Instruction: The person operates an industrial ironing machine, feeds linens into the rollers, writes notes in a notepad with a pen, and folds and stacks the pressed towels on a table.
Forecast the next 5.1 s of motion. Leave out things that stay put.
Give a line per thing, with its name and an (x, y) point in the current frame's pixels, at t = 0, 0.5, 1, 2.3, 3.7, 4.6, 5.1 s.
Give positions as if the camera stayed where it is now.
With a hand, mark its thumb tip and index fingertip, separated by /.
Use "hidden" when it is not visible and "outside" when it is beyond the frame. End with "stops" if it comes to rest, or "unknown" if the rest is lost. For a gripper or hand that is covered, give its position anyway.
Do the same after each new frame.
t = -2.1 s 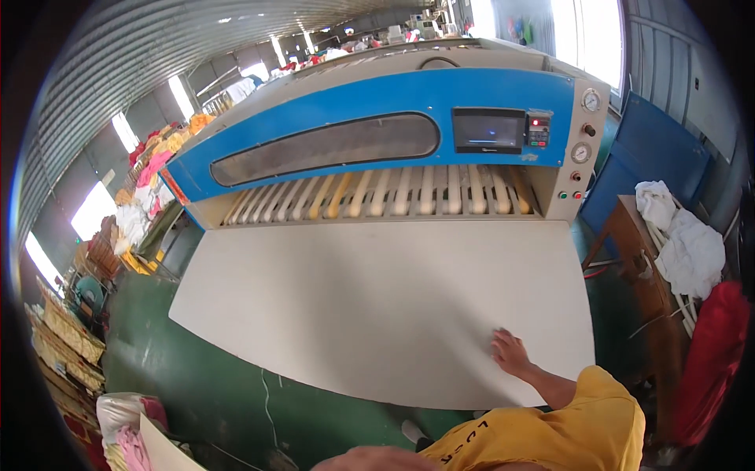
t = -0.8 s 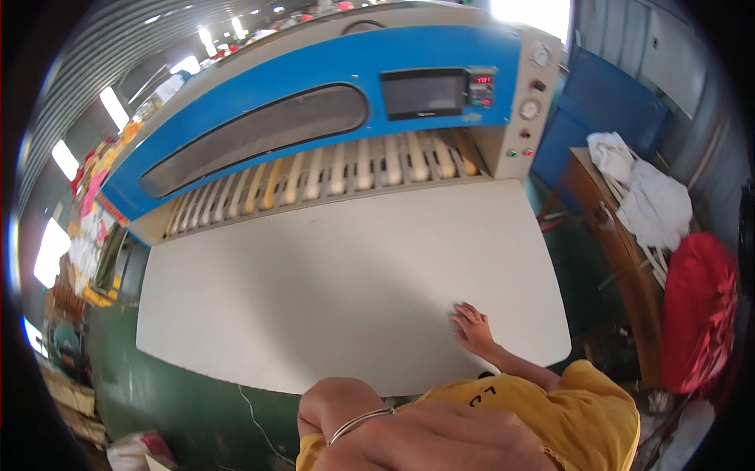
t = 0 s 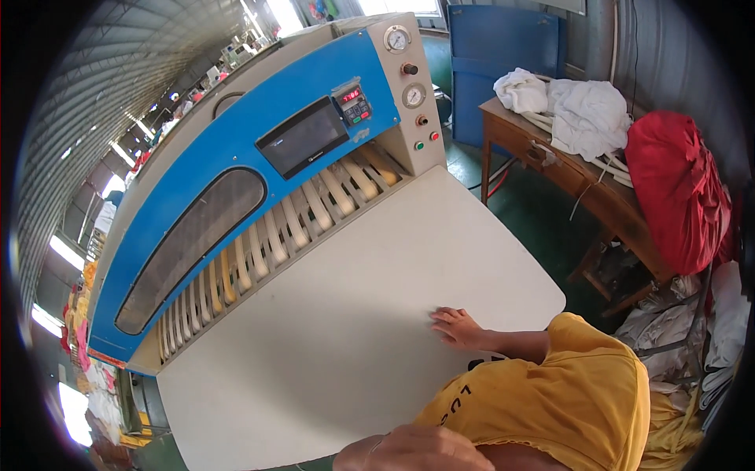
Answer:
left hand: outside (385, 431)/(379, 436) (384, 391)/(368, 382) (393, 393)/(374, 388) (394, 394)/(375, 389) unknown
right hand: (444, 338)/(432, 327) (392, 202)/(390, 190) (358, 158)/(357, 145) (403, 331)/(401, 336) stops

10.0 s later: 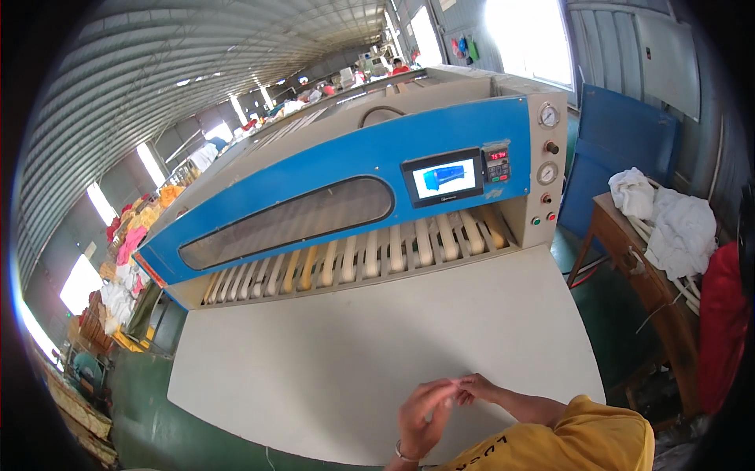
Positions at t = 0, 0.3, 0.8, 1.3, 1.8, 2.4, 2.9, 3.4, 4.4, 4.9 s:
left hand: (444, 396)/(448, 386) outside outside (451, 460)/(454, 462) (414, 418)/(408, 409) unknown
right hand: (459, 385)/(454, 388) (457, 384)/(451, 388) (457, 385)/(452, 388) (457, 385)/(452, 389) (456, 382)/(453, 387) (469, 256)/(466, 252) (429, 238)/(428, 228) (425, 222)/(425, 212) (443, 409)/(439, 413) (441, 412)/(439, 418)

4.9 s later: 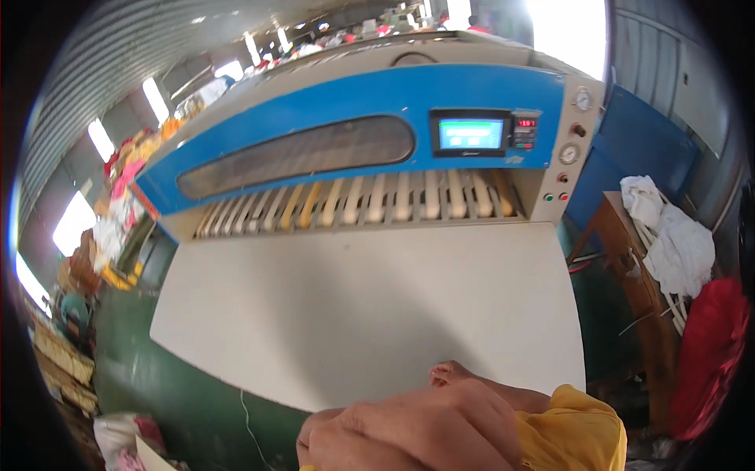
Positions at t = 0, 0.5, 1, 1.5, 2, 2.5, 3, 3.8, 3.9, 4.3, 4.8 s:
right hand: (432, 373)/(429, 379) (326, 431)/(327, 431) (282, 436)/(285, 438) (202, 385)/(205, 389) (211, 368)/(214, 371) (151, 341)/(153, 341) (182, 333)/(184, 336) (184, 276)/(186, 279) (182, 260)/(182, 262) (206, 268)/(206, 269) (228, 204)/(229, 205)

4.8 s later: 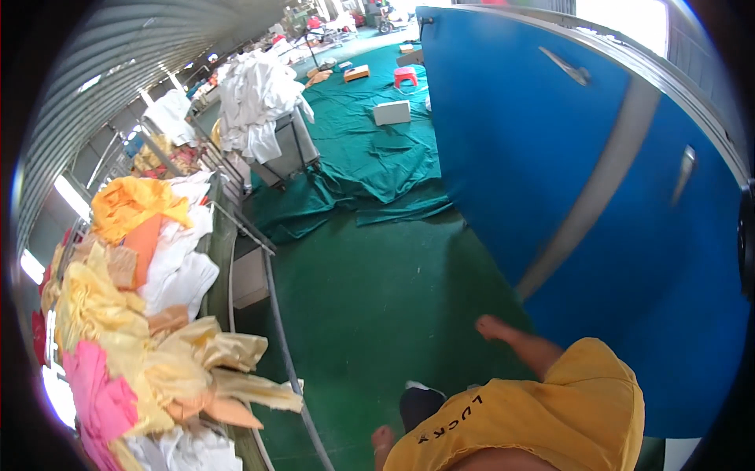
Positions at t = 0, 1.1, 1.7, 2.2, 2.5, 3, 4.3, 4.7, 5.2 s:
white box-shaped wooden stool: (392, 113) (392, 113) (392, 113) (392, 113) (392, 113) (392, 113) (364, 90) (359, 86) (360, 73)
left hand: (390, 426)/(390, 428) (326, 236)/(326, 240) (339, 130)/(340, 131) (356, 113)/(357, 114) (361, 108)/(362, 110) (382, 105)/(384, 105) (362, 97)/(358, 99) (353, 96)/(349, 98) (354, 83)/(352, 85)
right hand: (481, 332)/(485, 333) (391, 158)/(394, 162) (396, 163)/(396, 165) (393, 98)/(392, 101) (387, 103)/(387, 106) (376, 106)/(375, 108) (391, 108)/(390, 110) (388, 98)/(387, 100) (388, 96)/(386, 98)

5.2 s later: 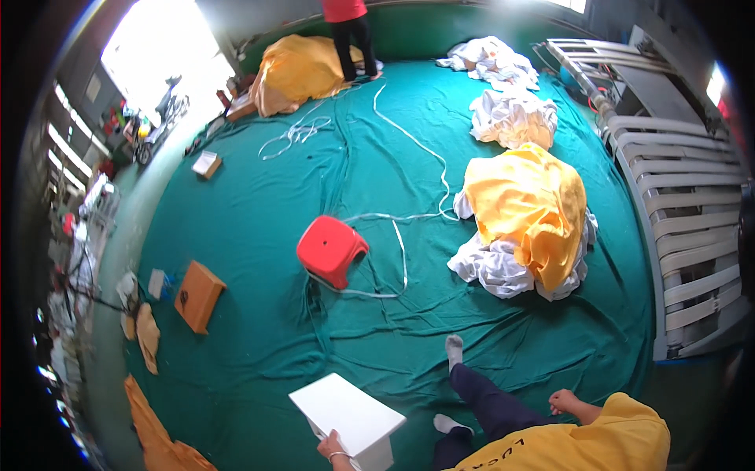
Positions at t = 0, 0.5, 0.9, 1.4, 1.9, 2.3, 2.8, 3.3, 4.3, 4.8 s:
white box-shaped wooden stool: (348, 423) (360, 256) (363, 147) (343, 141) (364, 150) stops
yellow cloth: (527, 210) (527, 210) (527, 210) (527, 210) (527, 210) (527, 210) (479, 177) (422, 143) (433, 194) (433, 194)
white towel: hidden hidden hidden hidden hidden hidden hidden hidden (492, 178) (551, 300)
left hand: (333, 430)/(335, 436) (319, 287)/(315, 294) (334, 160)/(326, 163) (327, 158)/(322, 159) (363, 206)/(365, 206) (432, 216)/(431, 223) (443, 128)/(446, 137) (371, 123)/(365, 127) (512, 180)/(511, 186) (516, 216)/(521, 210)
right hand: (549, 401)/(547, 405) (509, 289)/(505, 294) (499, 271)/(496, 275) (469, 240)/(467, 247) (509, 250)/(511, 255) (521, 218)/(520, 221) (481, 209)/(475, 209) (534, 244)/(533, 255) (483, 183)/(476, 189) (558, 312)/(554, 316)

